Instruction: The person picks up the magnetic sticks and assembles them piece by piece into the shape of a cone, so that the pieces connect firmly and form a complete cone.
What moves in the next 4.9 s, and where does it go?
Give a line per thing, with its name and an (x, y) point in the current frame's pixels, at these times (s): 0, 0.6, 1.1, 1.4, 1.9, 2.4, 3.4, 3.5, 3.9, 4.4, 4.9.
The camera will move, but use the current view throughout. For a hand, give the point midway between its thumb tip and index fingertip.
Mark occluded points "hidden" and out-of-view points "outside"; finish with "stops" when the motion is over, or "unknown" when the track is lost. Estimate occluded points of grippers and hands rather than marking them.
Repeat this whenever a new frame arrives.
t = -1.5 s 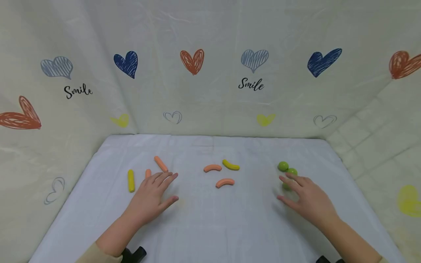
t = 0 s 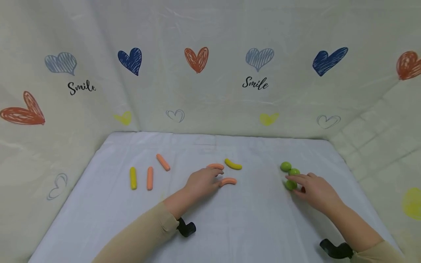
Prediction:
pink curved magnetic stick: (228, 180) (228, 180) (228, 180) (226, 180) (219, 181) (214, 182) (215, 184) (215, 184) (213, 188) (209, 191) (208, 191)
green magnetic ball: (291, 185) (289, 184) (288, 184) (279, 184) (258, 183) (234, 184) (228, 185) (228, 185) (226, 186) (221, 186) (220, 187)
left hand: (232, 180) (237, 183) (238, 182) (236, 182) (230, 182) (224, 181) (223, 184) (223, 185) (222, 187) (217, 191) (216, 191)
right hand: (297, 186) (296, 187) (294, 186) (286, 186) (264, 185) (239, 187) (233, 186) (234, 186) (232, 187) (226, 187) (228, 185)

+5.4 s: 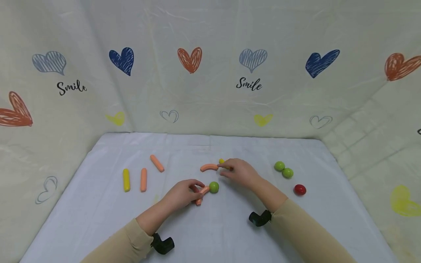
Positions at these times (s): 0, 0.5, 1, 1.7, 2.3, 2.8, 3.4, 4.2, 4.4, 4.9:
pink curved magnetic stick: (209, 167) (209, 167) (209, 166) (210, 164) (222, 169) (230, 183) (227, 185) stops
left hand: (210, 192) (210, 192) (209, 192) (209, 192) (210, 192) (210, 192) (210, 192) (212, 187) (216, 186) (219, 189)
right hand: (224, 172) (216, 166) (213, 168) (214, 166) (225, 170) (234, 184) (230, 187) (234, 186) (234, 188) (234, 190)

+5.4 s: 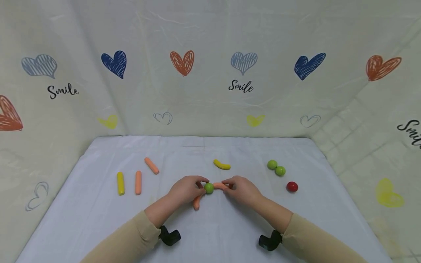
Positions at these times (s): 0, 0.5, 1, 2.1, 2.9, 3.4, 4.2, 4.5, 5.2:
pink curved magnetic stick: (197, 201) (197, 206) (200, 210) stops
green magnetic ball: (209, 188) (203, 189) (201, 193) stops
pink curved magnetic stick: (222, 186) (214, 182) (208, 181) stops
green magnetic ball: (272, 164) (272, 164) (272, 164) (272, 164) (272, 164) (271, 164) (265, 163) (255, 167) (235, 178)
left hand: (213, 189) (208, 190) (207, 193) (209, 180) (213, 181) stops
right hand: (227, 188) (220, 183) (214, 182) (245, 168) (278, 160) (276, 163) (269, 163) (260, 167) (239, 181)

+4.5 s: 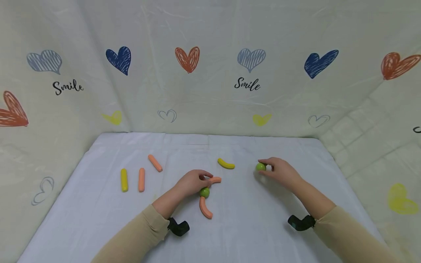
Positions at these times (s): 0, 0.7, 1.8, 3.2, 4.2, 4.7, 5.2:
pink curved magnetic stick: (204, 209) (204, 209) (207, 212) (208, 213) (215, 220) stops
green magnetic ball: (205, 192) (205, 192) (206, 195) (207, 196) (205, 205) stops
pink curved magnetic stick: (213, 180) (214, 181) (214, 182) (214, 183) (204, 189) stops
green magnetic ball: (261, 168) (240, 179) (227, 182) (226, 182) (214, 181) stops
left hand: (218, 181) (218, 182) (219, 183) (222, 182) (212, 186) stops
right hand: (265, 168) (243, 181) (229, 183) (234, 183) (222, 181) (232, 172) (238, 166)

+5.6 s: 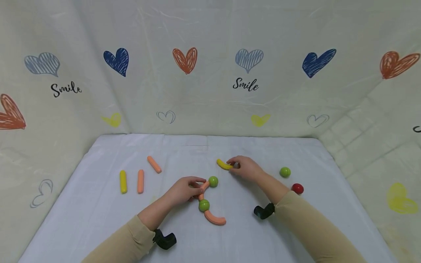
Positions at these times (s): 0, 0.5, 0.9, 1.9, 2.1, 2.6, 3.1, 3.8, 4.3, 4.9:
yellow curved magnetic stick: (224, 166) (222, 169) (221, 169) (221, 170) (222, 170) (225, 172) (228, 175) (225, 179) stops
right hand: (234, 168) (231, 174) (228, 174) (226, 170) (228, 171) (232, 173) (235, 178) (231, 181) stops

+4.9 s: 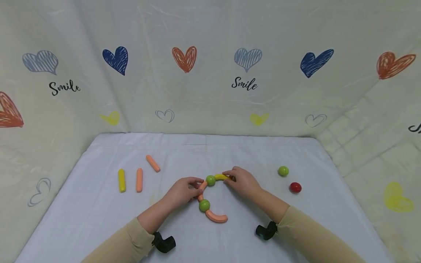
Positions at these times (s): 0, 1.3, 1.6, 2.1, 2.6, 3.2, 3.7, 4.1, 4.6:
pink curved magnetic stick: (216, 218) (218, 218) (218, 219) (218, 219) (221, 219) (227, 215) stops
green magnetic ball: (205, 205) (205, 207) (205, 207) (205, 208) (206, 210) (212, 213) stops
pink curved magnetic stick: (201, 189) (201, 191) (201, 193) (201, 194) (199, 197) (200, 203) stops
green magnetic ball: (210, 180) (209, 181) (209, 181) (210, 180) (206, 181) (201, 187) stops
yellow curved magnetic stick: (223, 177) (222, 176) (222, 177) (223, 177) (218, 176) (210, 177) stops
left hand: (209, 188) (208, 186) (213, 181) (221, 182) (216, 182) (211, 185) (211, 179) (216, 177) (216, 178)
right hand: (229, 179) (228, 178) (231, 179) (234, 181) (228, 179) (220, 177) (234, 173) (268, 167) (292, 168)

